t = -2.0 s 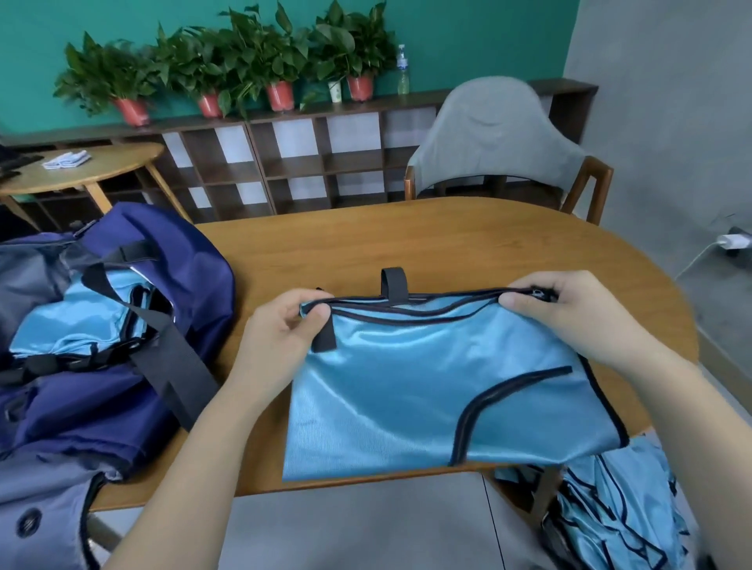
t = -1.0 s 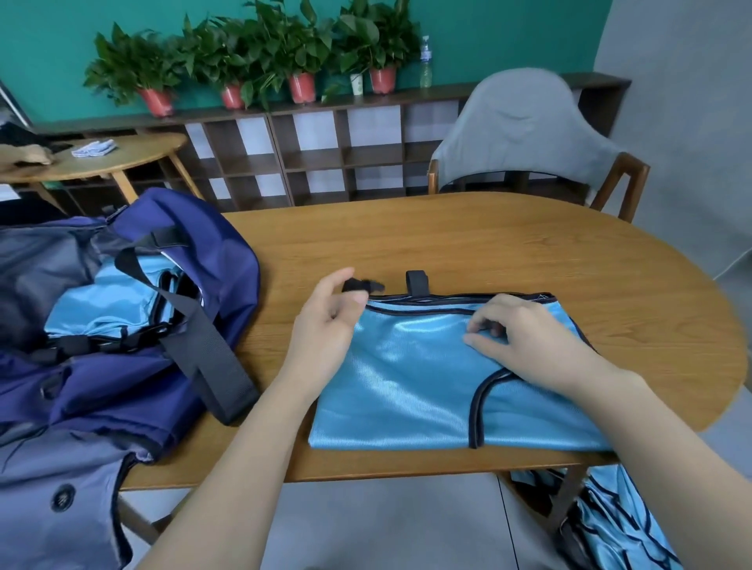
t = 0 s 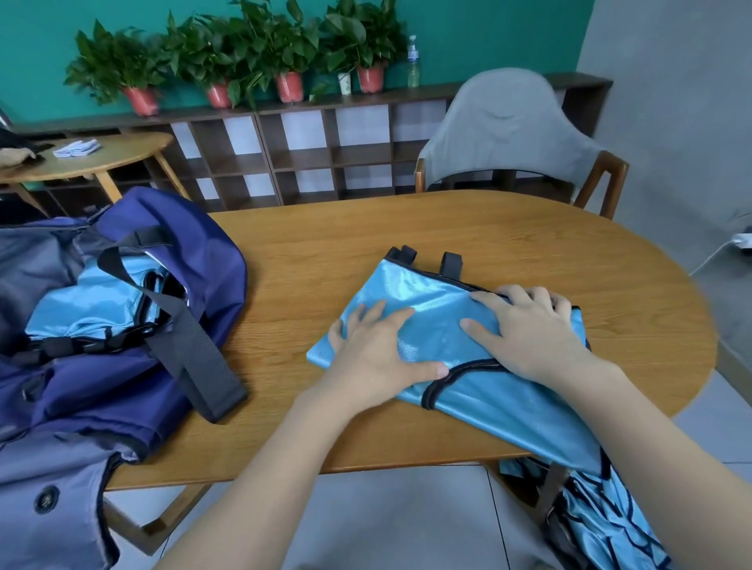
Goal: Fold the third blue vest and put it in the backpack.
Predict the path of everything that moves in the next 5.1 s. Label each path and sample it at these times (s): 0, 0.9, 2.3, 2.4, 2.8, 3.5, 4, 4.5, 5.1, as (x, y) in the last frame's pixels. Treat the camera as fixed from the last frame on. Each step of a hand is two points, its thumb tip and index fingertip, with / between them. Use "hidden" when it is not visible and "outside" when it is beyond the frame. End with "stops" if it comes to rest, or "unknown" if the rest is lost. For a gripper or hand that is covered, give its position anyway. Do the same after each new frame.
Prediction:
light blue vest with black trim: (458, 353) (451, 344) (451, 343) (451, 344) (452, 342) (449, 350) (442, 358) (441, 352) (440, 358)
left hand: (451, 368)/(413, 306) (444, 417)/(438, 386) (381, 298)/(377, 273) (380, 304)/(372, 279) (381, 315)/(403, 293) (403, 390)/(404, 383) (407, 411)/(412, 402) (397, 376)/(402, 367) (401, 312)/(396, 303)
right hand: (464, 316)/(471, 290) (520, 388)/(510, 365) (477, 292)/(480, 283) (479, 296)/(482, 292) (473, 291)/(481, 286) (485, 350)/(488, 322) (440, 430)/(437, 419) (467, 417)/(462, 388) (480, 320)/(482, 315)

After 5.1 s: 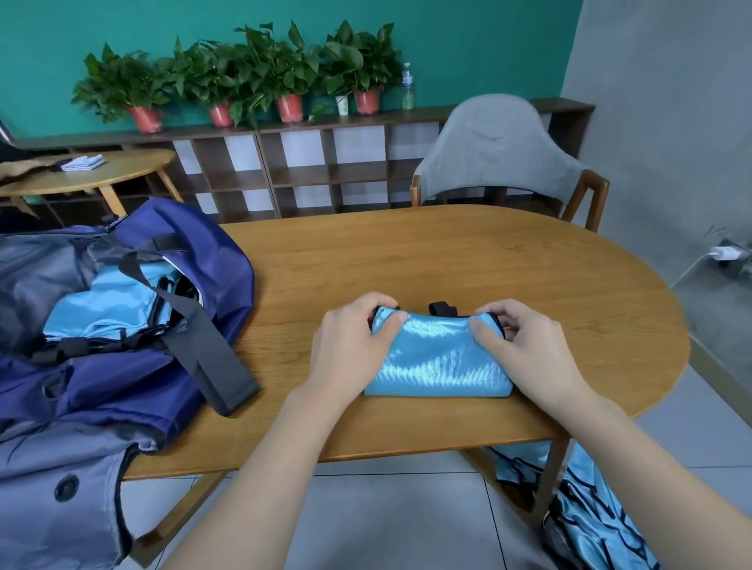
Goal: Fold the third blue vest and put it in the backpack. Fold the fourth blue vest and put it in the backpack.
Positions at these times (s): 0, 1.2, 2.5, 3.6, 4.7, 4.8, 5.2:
light blue vest with black trim: (438, 355) (433, 348) (366, 356) (109, 253) (134, 254) stops
left hand: (402, 312)/(397, 304) (441, 362)/(420, 341) (345, 373)/(343, 337) (82, 264)/(81, 245) (105, 274)/(106, 257) (106, 274)/(107, 259) (203, 295)/(204, 266)
right hand: (474, 319)/(476, 315) (457, 351)/(466, 321) (400, 366)/(402, 339) (134, 261)/(143, 236) (139, 266)/(177, 240) (136, 276)/(174, 238) (228, 319)/(246, 274)

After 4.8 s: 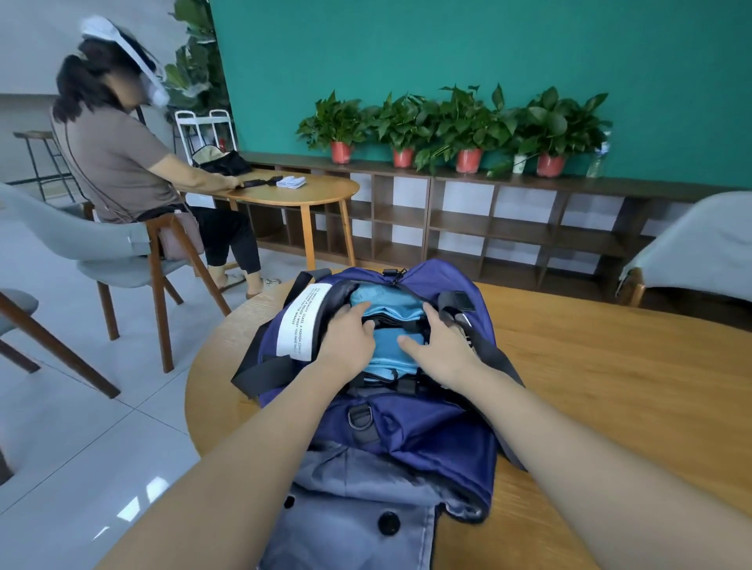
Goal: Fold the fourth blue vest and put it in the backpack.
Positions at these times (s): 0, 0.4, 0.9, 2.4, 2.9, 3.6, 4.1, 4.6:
left hand: (367, 321)/(364, 303) (519, 404)/(514, 367) outside outside outside outside unknown
right hand: (400, 334)/(427, 301) (552, 446)/(556, 389) outside outside outside outside unknown

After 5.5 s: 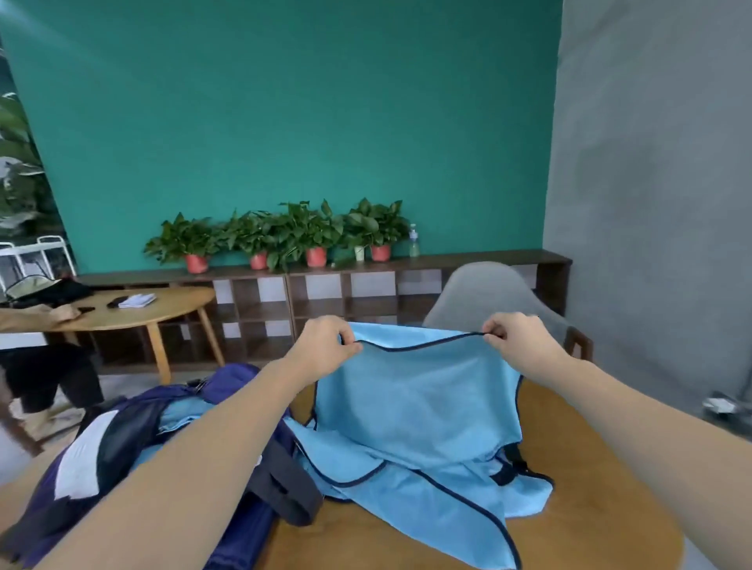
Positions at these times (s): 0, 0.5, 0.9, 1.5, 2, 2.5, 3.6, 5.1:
light blue vest with black trim: (417, 423) (419, 472) (419, 479) (422, 482) (434, 546) (425, 529) (442, 497) (451, 511)
left hand: (358, 348)/(347, 355) (371, 479)/(372, 458) (330, 502)/(341, 482) (339, 507)/(340, 513) outside (405, 564)/(398, 538) (406, 447)/(412, 432) (317, 567)/outside
right hand: (488, 335)/(484, 337) (446, 477)/(453, 472) (467, 530)/(475, 517) (506, 510)/(508, 499) outside (480, 561)/(477, 524) (439, 450)/(437, 441) (602, 547)/(572, 541)

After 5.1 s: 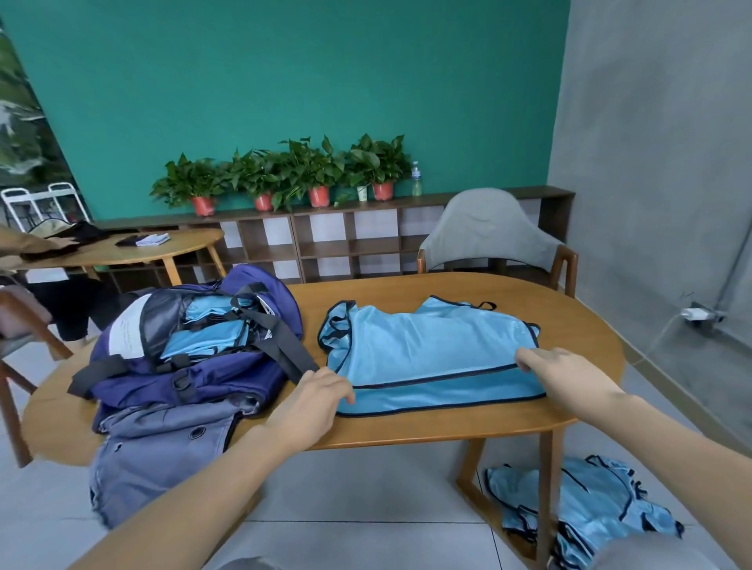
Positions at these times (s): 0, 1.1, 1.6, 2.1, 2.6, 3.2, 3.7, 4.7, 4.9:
light blue vest with black trim: (429, 356) (446, 357) (494, 212) (477, 215) (450, 276) (436, 320) (426, 330) (416, 137) (423, 239)
left hand: (322, 397)/(347, 401) (320, 324)/(330, 319) outside outside (234, 77)/(223, 40) (275, 141)/(257, 147) (332, 228)/(326, 230) (296, 88)/(294, 86) (314, 248)/(312, 244)
right hand: (550, 378)/(526, 374) (573, 343)/(569, 339) outside outside (709, 32)/(710, 13) (610, 139)/(648, 127) (514, 226)/(516, 227) (527, 72)/(529, 74) (532, 242)/(540, 245)

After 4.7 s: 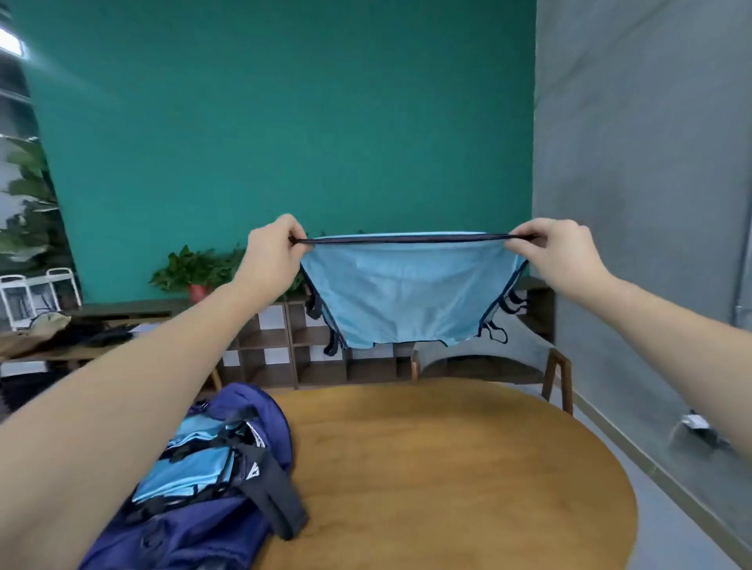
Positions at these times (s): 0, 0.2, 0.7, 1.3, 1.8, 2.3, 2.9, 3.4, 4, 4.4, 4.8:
light blue vest with black trim: (411, 290) (421, 394) (470, 562) (452, 469) (455, 503) (456, 522) (450, 515) (447, 490) (443, 490) (446, 486) (441, 518)
left hand: (301, 245)/(299, 244) (310, 400)/(309, 398) (331, 559)/(328, 566) (346, 398)/(358, 388) (352, 473)/(366, 458) (325, 459)/(354, 451) (348, 453)/(357, 450) (355, 424)/(353, 412) (393, 505)/(373, 476) (370, 483)/(354, 455) (416, 482)/(385, 463)
right hand: (508, 243)/(510, 241) (529, 400)/(538, 404) outside (521, 401)/(519, 401) (520, 457)/(521, 461) (523, 444)/(528, 454) (506, 438)/(512, 449) (496, 401)/(508, 401) (493, 499)/(506, 471) (489, 497)/(524, 503) (466, 493)/(469, 473)

